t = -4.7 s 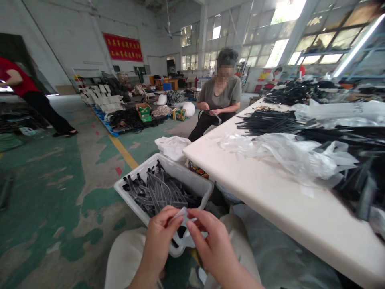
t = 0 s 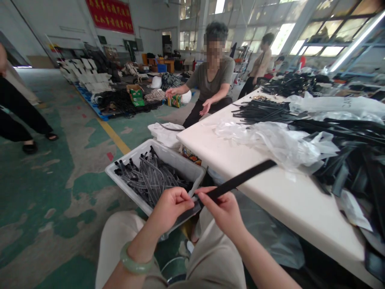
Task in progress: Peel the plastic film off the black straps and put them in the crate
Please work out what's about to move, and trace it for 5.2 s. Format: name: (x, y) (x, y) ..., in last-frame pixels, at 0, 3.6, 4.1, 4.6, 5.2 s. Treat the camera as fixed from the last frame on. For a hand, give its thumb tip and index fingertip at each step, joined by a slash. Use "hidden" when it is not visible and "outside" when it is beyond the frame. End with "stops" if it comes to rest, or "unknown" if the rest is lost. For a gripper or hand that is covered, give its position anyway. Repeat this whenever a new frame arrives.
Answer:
black strap: (211, 195) (144, 169) stops
black strap: hidden hidden hidden (351, 186) (308, 200)
clear plastic sleeve: hidden (273, 182) (243, 196) (214, 210) (203, 232)
left hand: (200, 204)/(189, 205) (286, 210)/(276, 211) unknown
right hand: (202, 192)/(199, 190) (293, 239)/(262, 232) (289, 188)/(283, 196) (339, 168)/(364, 186) (243, 210)/(246, 225)

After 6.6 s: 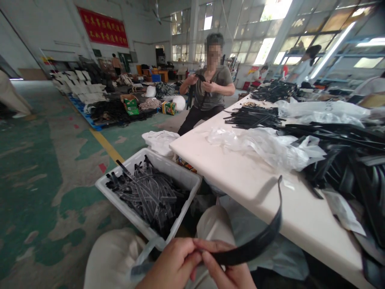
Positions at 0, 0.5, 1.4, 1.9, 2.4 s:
black strap: (262, 242) (236, 224) (203, 216) (192, 217) (155, 204)
clear plastic sleeve: (147, 253) (189, 250) (186, 227) (183, 223) (152, 214)
left hand: (199, 252)/(195, 270) (199, 230)/(193, 258) (197, 212)/(190, 238) (194, 208)/(186, 230) (169, 179)/(161, 189)
right hand: (208, 257)/(201, 243) (215, 226)/(203, 224) (216, 209)/(210, 203) (206, 201)/(202, 203) (170, 196)/(172, 190)

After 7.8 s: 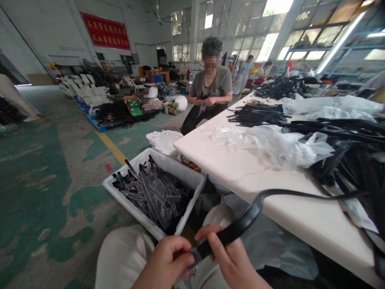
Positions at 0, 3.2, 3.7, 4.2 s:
clear plastic sleeve: hidden hidden (254, 172) (250, 183)
right hand: (206, 234)/(195, 241) (262, 235)/(265, 244) (239, 186)/(244, 192) (234, 192)/(236, 198)

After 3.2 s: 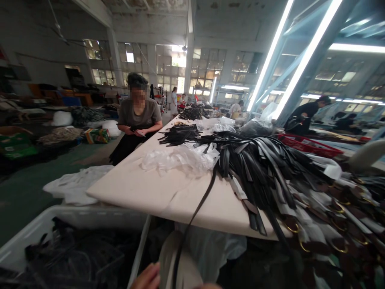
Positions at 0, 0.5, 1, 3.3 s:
black strap: (200, 205) hidden hidden outside
clear plastic sleeve: hidden (178, 198) (171, 216) outside
right hand: (189, 271)/(193, 279) (168, 220)/(174, 224) (154, 239)/(165, 239) outside

